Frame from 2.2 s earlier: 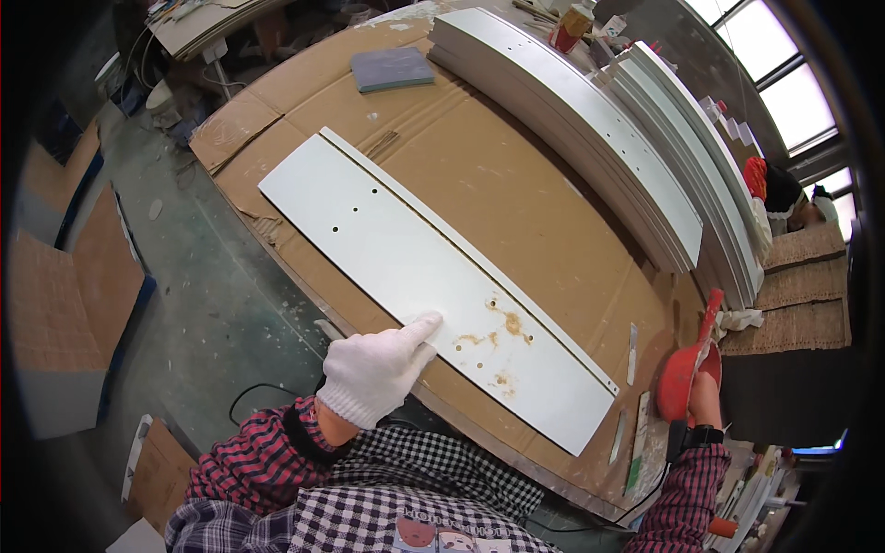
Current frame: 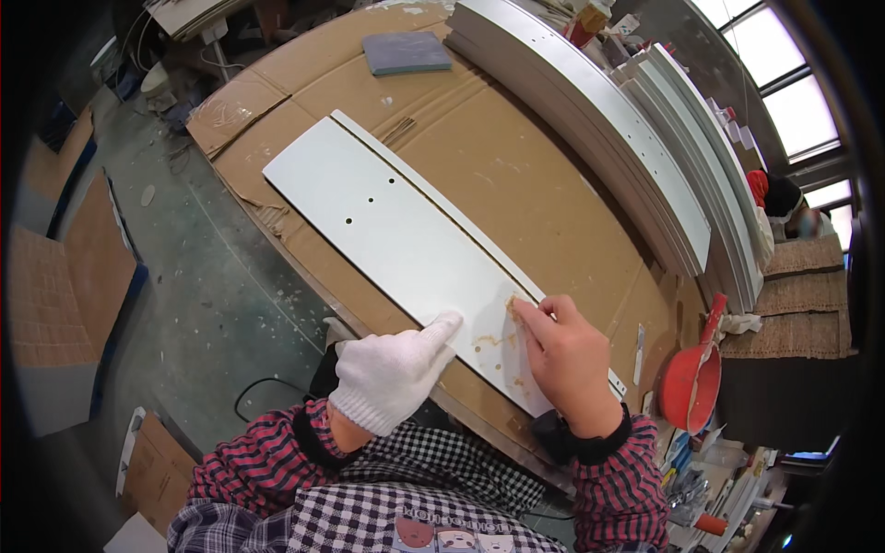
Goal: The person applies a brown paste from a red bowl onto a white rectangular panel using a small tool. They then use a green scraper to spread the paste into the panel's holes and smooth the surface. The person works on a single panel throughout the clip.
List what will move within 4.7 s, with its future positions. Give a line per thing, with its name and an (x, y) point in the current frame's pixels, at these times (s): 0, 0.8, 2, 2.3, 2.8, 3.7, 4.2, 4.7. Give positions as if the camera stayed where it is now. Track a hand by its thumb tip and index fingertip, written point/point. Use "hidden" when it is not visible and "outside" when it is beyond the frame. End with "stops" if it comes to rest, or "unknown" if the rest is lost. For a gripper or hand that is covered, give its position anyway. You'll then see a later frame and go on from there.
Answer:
right hand: (534, 331)/(521, 305) (534, 335)/(519, 308) (562, 373)/(542, 346) (565, 371)/(547, 344) (572, 376)/(559, 341) (559, 354)/(545, 321) (546, 359)/(534, 322) (533, 350)/(520, 312)

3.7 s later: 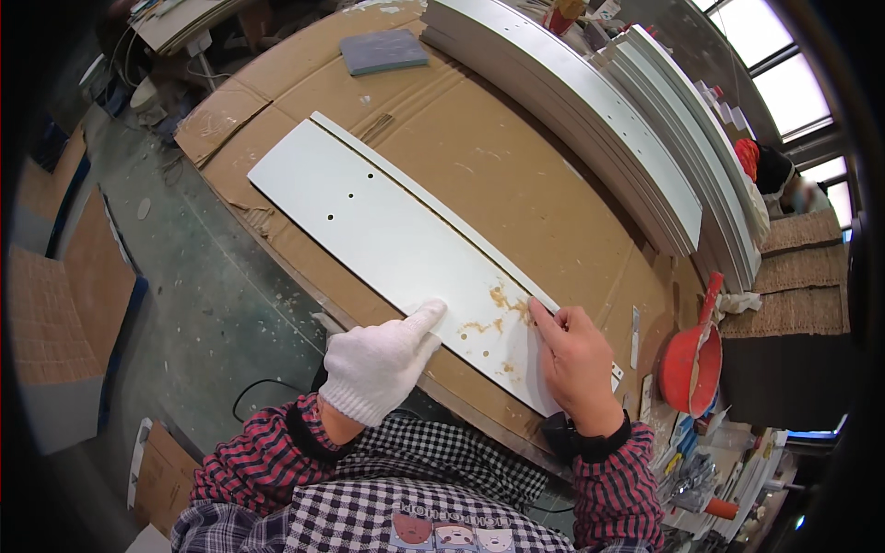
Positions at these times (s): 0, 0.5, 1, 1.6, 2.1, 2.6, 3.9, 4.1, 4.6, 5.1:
right hand: (549, 339)/(532, 306) (536, 345)/(520, 308) (522, 337)/(506, 299) (522, 322)/(503, 285) (532, 341)/(508, 310) (519, 326)/(497, 295) (543, 337)/(521, 309) (549, 338)/(530, 309) (549, 354)/(529, 322) (556, 358)/(539, 327)

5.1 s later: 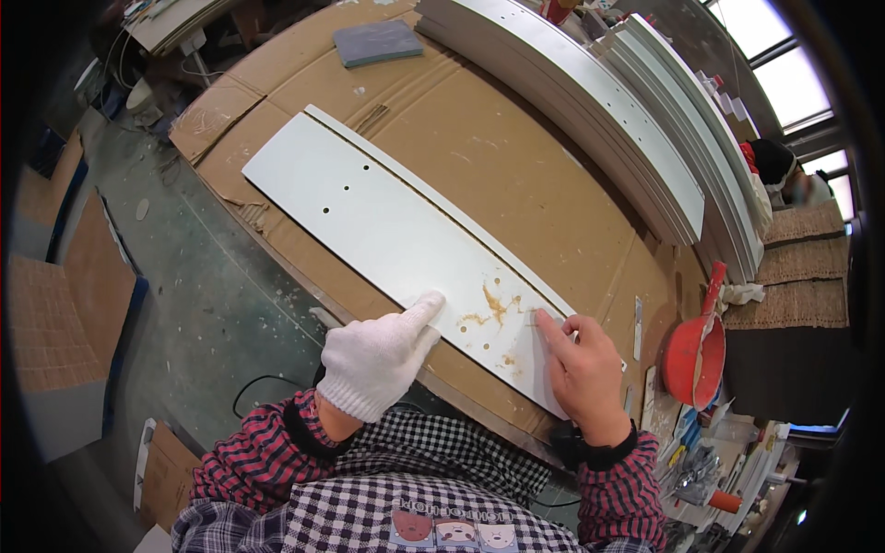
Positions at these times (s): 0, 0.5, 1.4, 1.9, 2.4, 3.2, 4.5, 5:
right hand: (558, 350)/(540, 318) (562, 352)/(546, 321) (551, 359)/(530, 330) (525, 385)/(502, 351) (526, 381)/(505, 345) (503, 357)/(482, 322) (499, 358)/(465, 325) (497, 362)/(467, 328)

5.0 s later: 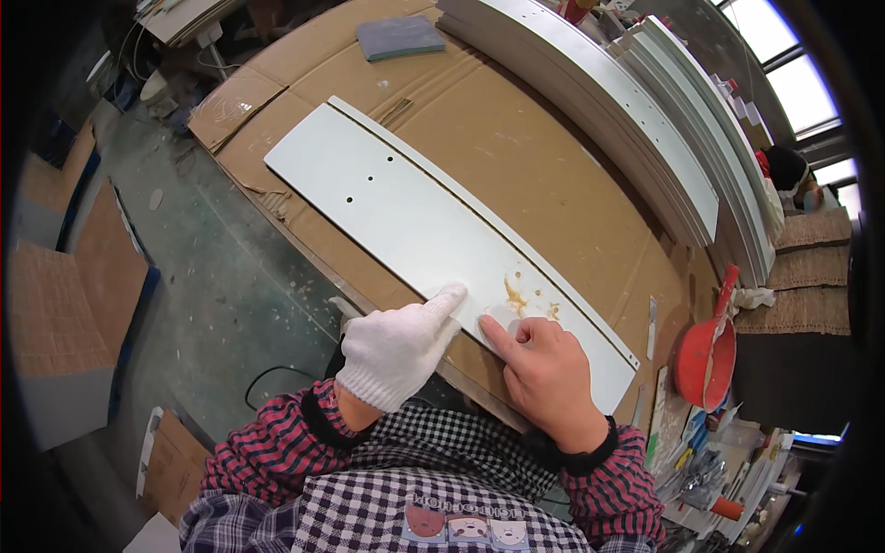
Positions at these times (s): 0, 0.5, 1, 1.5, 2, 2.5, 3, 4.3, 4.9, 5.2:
right hand: (516, 356)/(487, 322) (540, 358)/(521, 325) (529, 379)/(504, 347) (536, 378)/(514, 347) (539, 370)/(518, 335) (549, 378)/(525, 343) (557, 400)/(533, 371) (514, 369)/(486, 335) (521, 347)/(493, 311) (527, 359)/(499, 326)

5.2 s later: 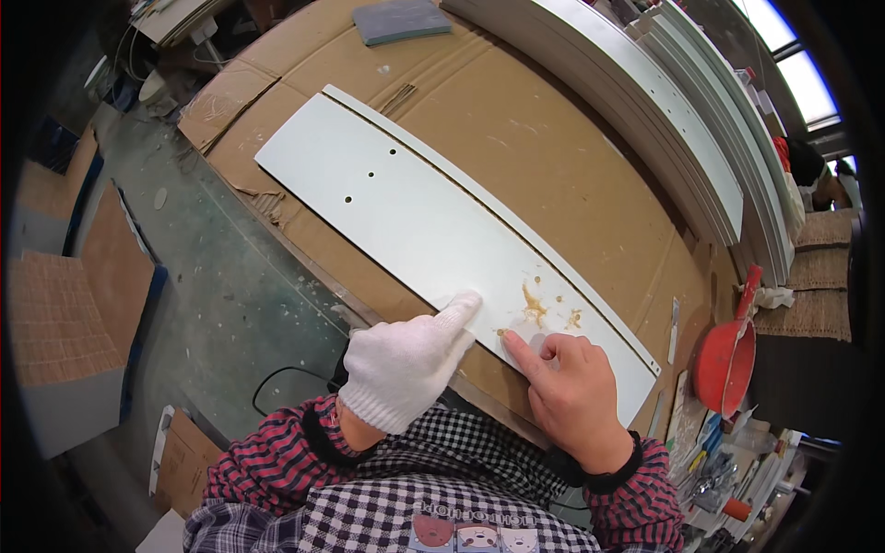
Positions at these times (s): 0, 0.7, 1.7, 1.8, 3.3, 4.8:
small white squeeze bottle of glue: hidden hidden (736, 415) (734, 419) (584, 399) (580, 394)
left hand: (466, 336)/(467, 295) (437, 325)/(442, 284) (438, 310)/(431, 275) (442, 311)/(436, 276) (568, 406)/(567, 415) (564, 402)/(568, 406)
right hand: (543, 368)/(513, 333) (580, 371)/(595, 370) (729, 408)/(725, 422) (727, 410)/(726, 423) (575, 413)/(592, 406) (577, 413)/(593, 403)

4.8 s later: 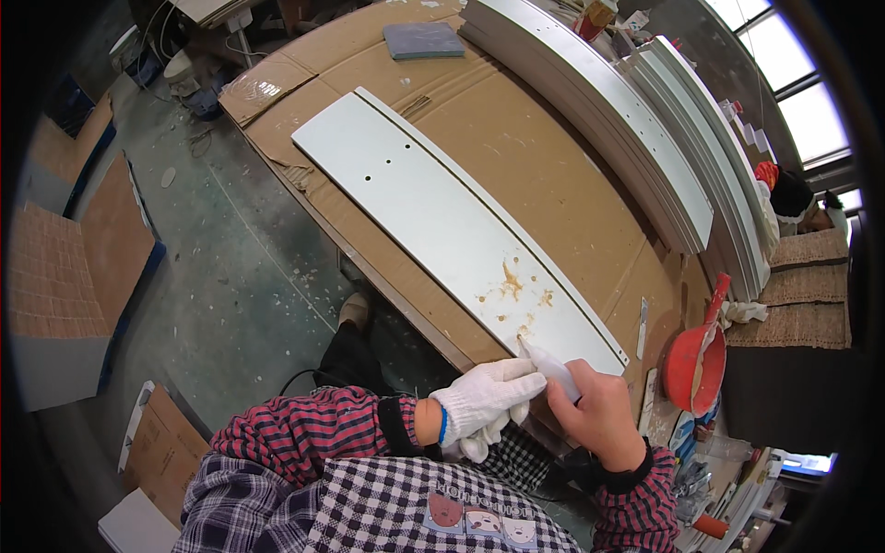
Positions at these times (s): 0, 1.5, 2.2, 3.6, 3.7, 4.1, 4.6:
small white squeeze bottle of glue: (553, 371) hidden (541, 356) (527, 337) (529, 338) (566, 354) (580, 342)
left hand: (538, 377)/(541, 386) (524, 361)/(528, 369) (526, 359)/(533, 370) (510, 345)/(517, 356) (512, 346)/(517, 357) (552, 357)/(551, 371) (565, 344)/(568, 353)

